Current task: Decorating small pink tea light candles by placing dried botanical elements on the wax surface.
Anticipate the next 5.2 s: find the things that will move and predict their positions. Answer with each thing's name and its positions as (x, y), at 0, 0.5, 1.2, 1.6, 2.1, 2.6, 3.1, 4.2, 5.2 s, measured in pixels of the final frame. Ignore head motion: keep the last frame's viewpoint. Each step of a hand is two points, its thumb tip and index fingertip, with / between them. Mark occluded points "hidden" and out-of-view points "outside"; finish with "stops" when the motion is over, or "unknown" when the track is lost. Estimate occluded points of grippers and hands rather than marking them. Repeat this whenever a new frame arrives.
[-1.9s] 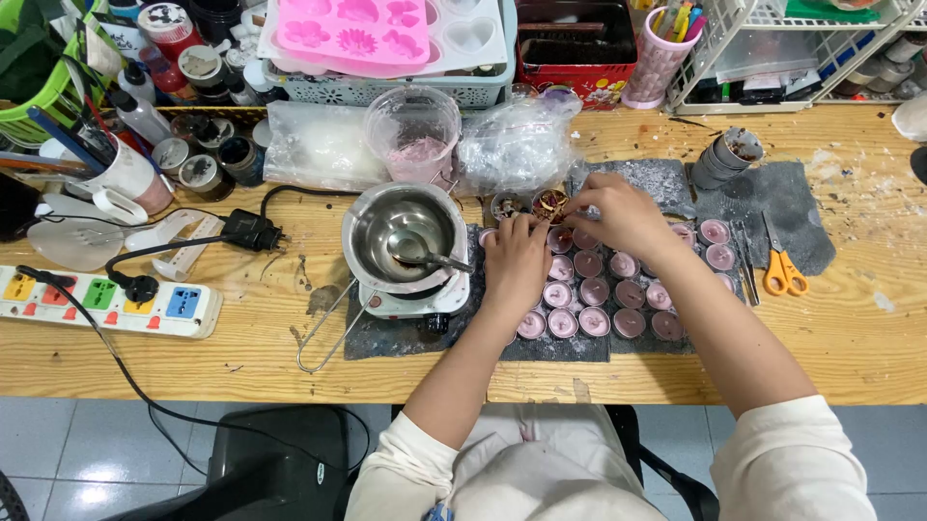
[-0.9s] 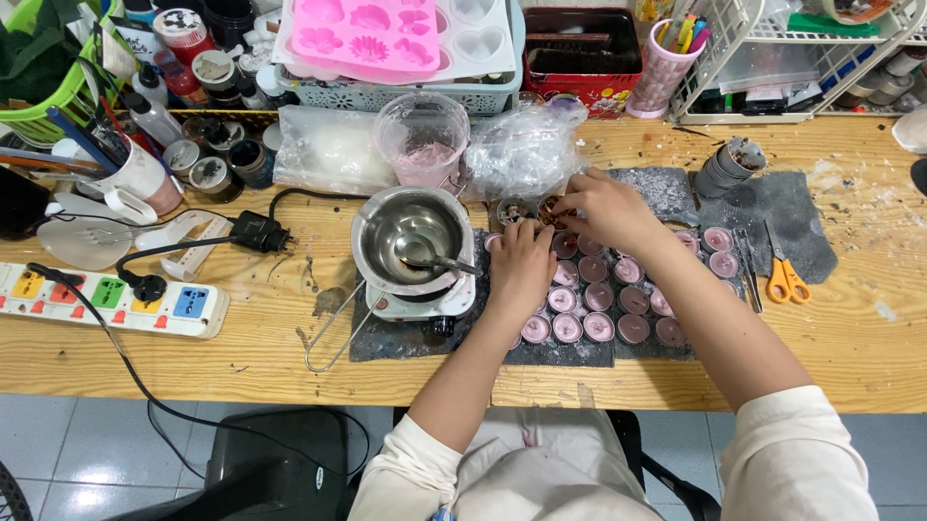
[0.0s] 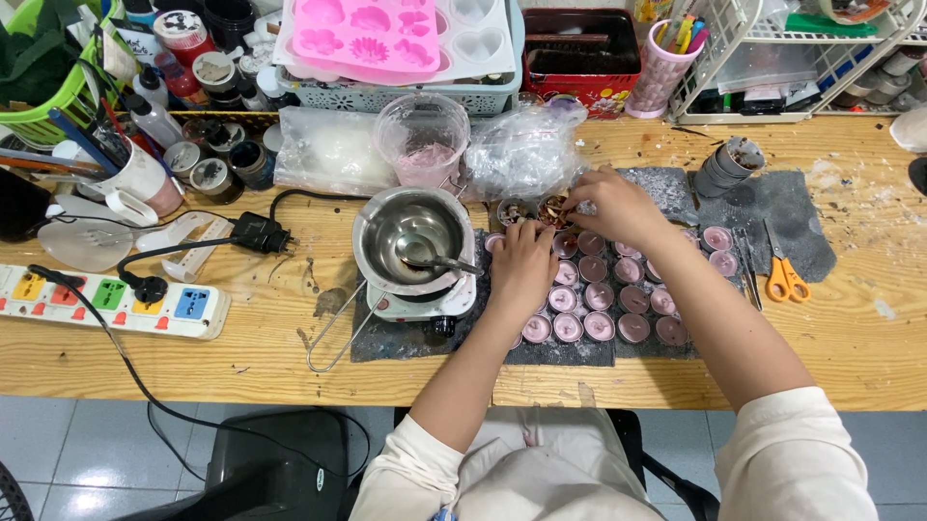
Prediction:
yellow dried petal: hidden hidden (552, 210) (560, 205) (576, 229) (618, 259) (613, 261) (646, 245) (587, 267)
left hand: (555, 259)/(550, 228) (555, 259)/(550, 227) (557, 258)/(550, 228) (556, 259)/(549, 226) (571, 238)/(568, 223) (594, 253)/(601, 244) (605, 259)/(586, 264) (584, 254)/(561, 252) (571, 270)/(560, 254)
right hand: (575, 221)/(570, 208) (570, 218)/(569, 207) (564, 220)/(568, 209) (575, 212)/(567, 202) (591, 234)/(582, 224) (635, 262)/(634, 250) (632, 266)/(627, 247) (650, 247)/(648, 235) (592, 274)/(595, 265)

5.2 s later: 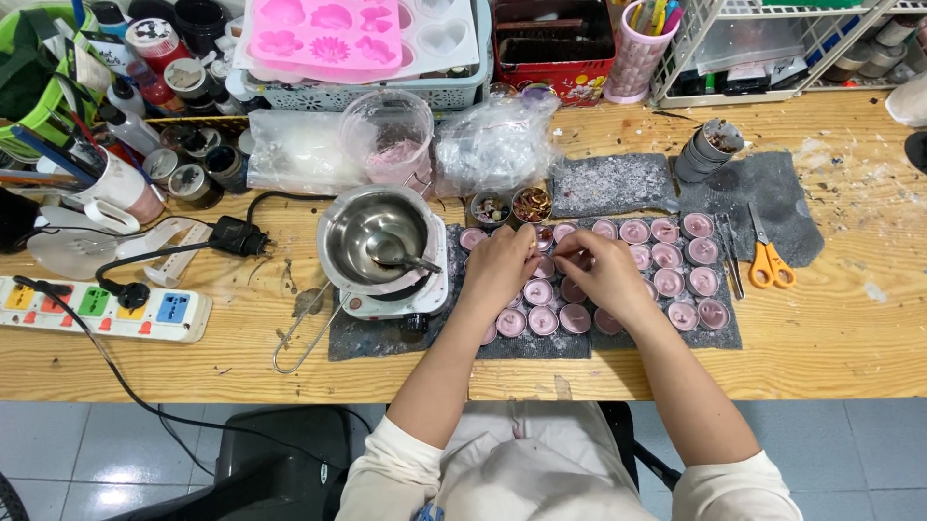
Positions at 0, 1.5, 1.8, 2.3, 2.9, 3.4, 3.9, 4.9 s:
yellow dried petal: (552, 256) hidden hidden (569, 249) (573, 257) (578, 250) (570, 254) hidden
left hand: (538, 260)/(525, 244) (540, 258)/(528, 243) (553, 264)/(533, 247) (558, 281)/(563, 241) (572, 270)/(581, 220) (561, 269)/(565, 249) (565, 267)/(561, 255) (564, 260)/(558, 253)
right hand: (558, 262)/(560, 253) (564, 280)/(553, 267) (579, 252)/(574, 237) (575, 257)/(575, 240) (584, 264)/(586, 252) (585, 257)/(590, 243) (576, 260)/(578, 249) (583, 272)/(578, 257)

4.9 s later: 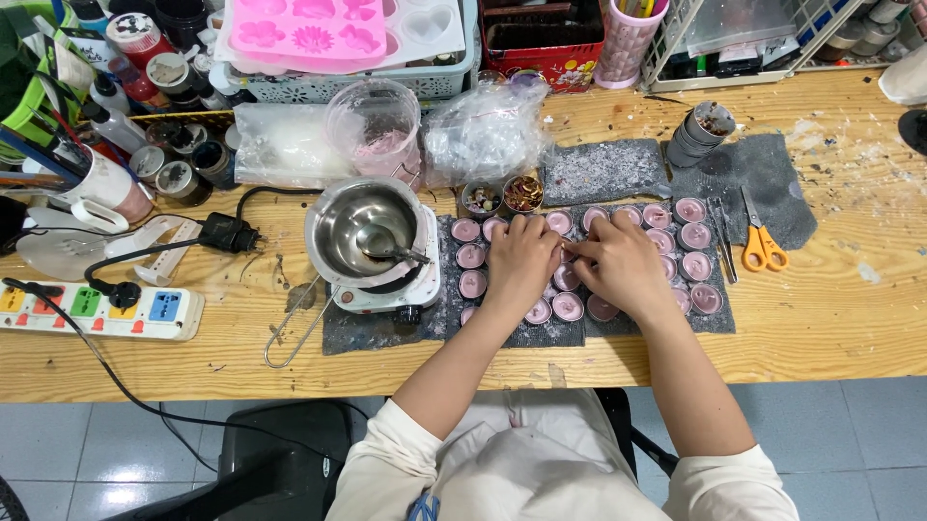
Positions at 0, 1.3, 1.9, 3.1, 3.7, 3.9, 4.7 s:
brown and yellow dried petal: hidden hidden (567, 212) (577, 270) (573, 272) stops
left hand: (558, 251)/(553, 244) (516, 235)/(511, 208) (557, 239)/(554, 211) (567, 278)/(564, 269) stops
right hand: (578, 263)/(572, 248) (531, 192)/(539, 181) (570, 217)/(565, 214) (585, 272)/(592, 266) (595, 291)/(581, 274) stops

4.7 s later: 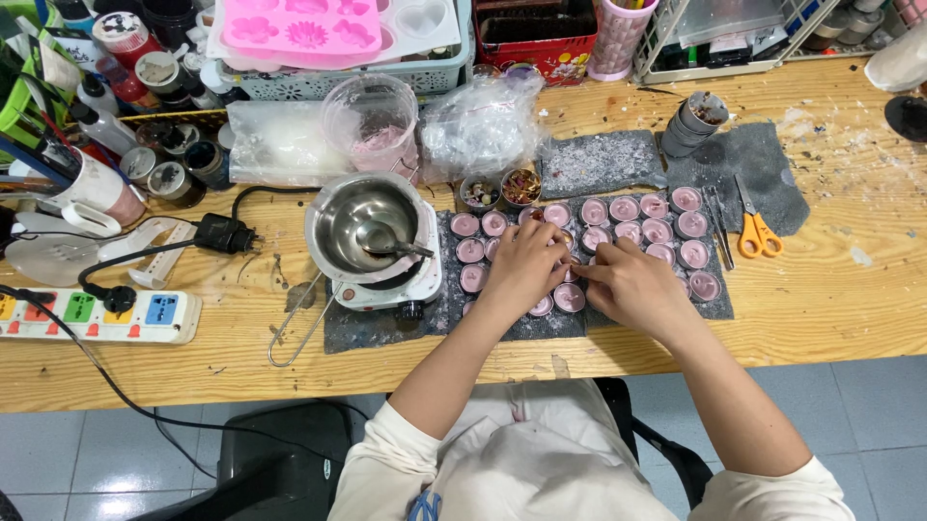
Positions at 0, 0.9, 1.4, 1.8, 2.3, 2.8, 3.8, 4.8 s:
dark red dried petal: hidden hidden hidden hidden (531, 184) (561, 215) (539, 266) (539, 271)
left hand: (564, 268)/(560, 261) (525, 230)/(513, 204) (527, 231)/(514, 205) (528, 235)/(516, 203) (529, 233)/(515, 203) (536, 228)/(530, 203) (532, 279)/(529, 267) (531, 276)/(524, 266)
right hand: (592, 288)/(577, 270) (534, 210)/(532, 198) (537, 212)/(531, 200) (543, 200)/(538, 189) (537, 186)/(534, 179) (572, 224)/(566, 198) (559, 277)/(546, 260) (563, 292)/(545, 277)

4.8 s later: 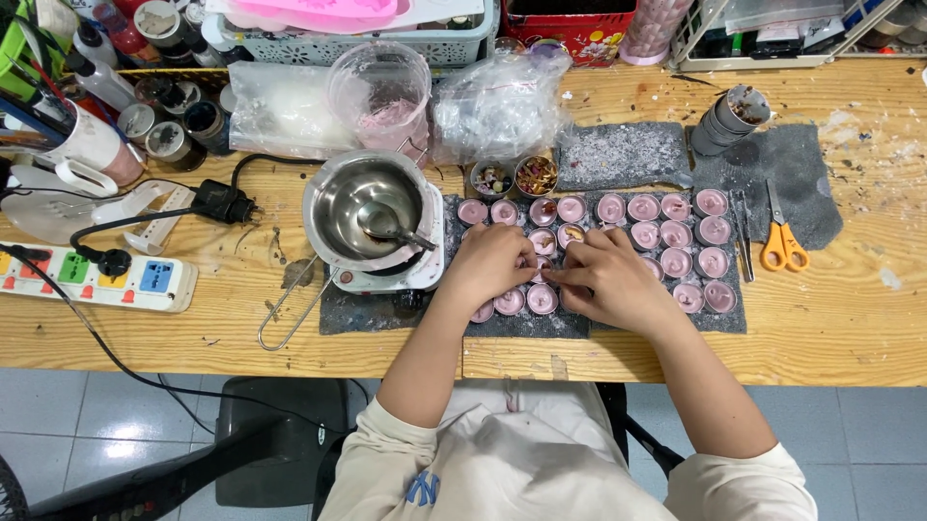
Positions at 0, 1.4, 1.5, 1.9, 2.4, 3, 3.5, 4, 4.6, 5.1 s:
reddish-brown dried petal: hidden hidden hidden hidden hidden hidden hidden (551, 161) (616, 209) (614, 233)
left hand: (533, 275)/(526, 264) (532, 276)/(529, 265) (532, 275)/(528, 264) (534, 275)/(528, 265) (536, 273)/(531, 264) (526, 218)/(516, 178) (525, 219)/(517, 184) (526, 219)/(516, 185) (541, 227)/(542, 195) (584, 233)/(591, 219)
right hand: (565, 296)/(548, 278) (569, 288)/(554, 270) (569, 287)/(553, 270) (567, 293)/(552, 277) (572, 276)/(560, 259) (557, 178)/(552, 162) (545, 180)/(540, 164) (557, 169)/(556, 161) (631, 213)/(628, 204) (623, 242)/(617, 232)

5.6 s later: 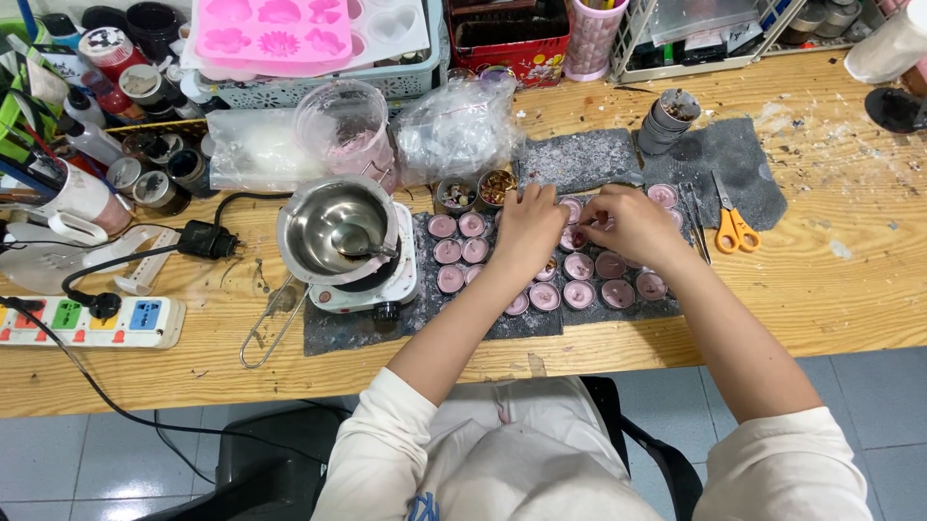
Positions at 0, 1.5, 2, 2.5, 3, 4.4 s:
left hand: (552, 226)/(560, 219) (556, 228)/(559, 218) (560, 230)/(560, 222) (544, 233)/(549, 219) (539, 245)/(539, 233) (557, 226)/(559, 216)
right hand: (584, 236)/(587, 221) (586, 265)/(582, 246) (587, 263)/(578, 244) (598, 238)/(592, 224) (573, 239)/(569, 228) (571, 234)/(578, 224)

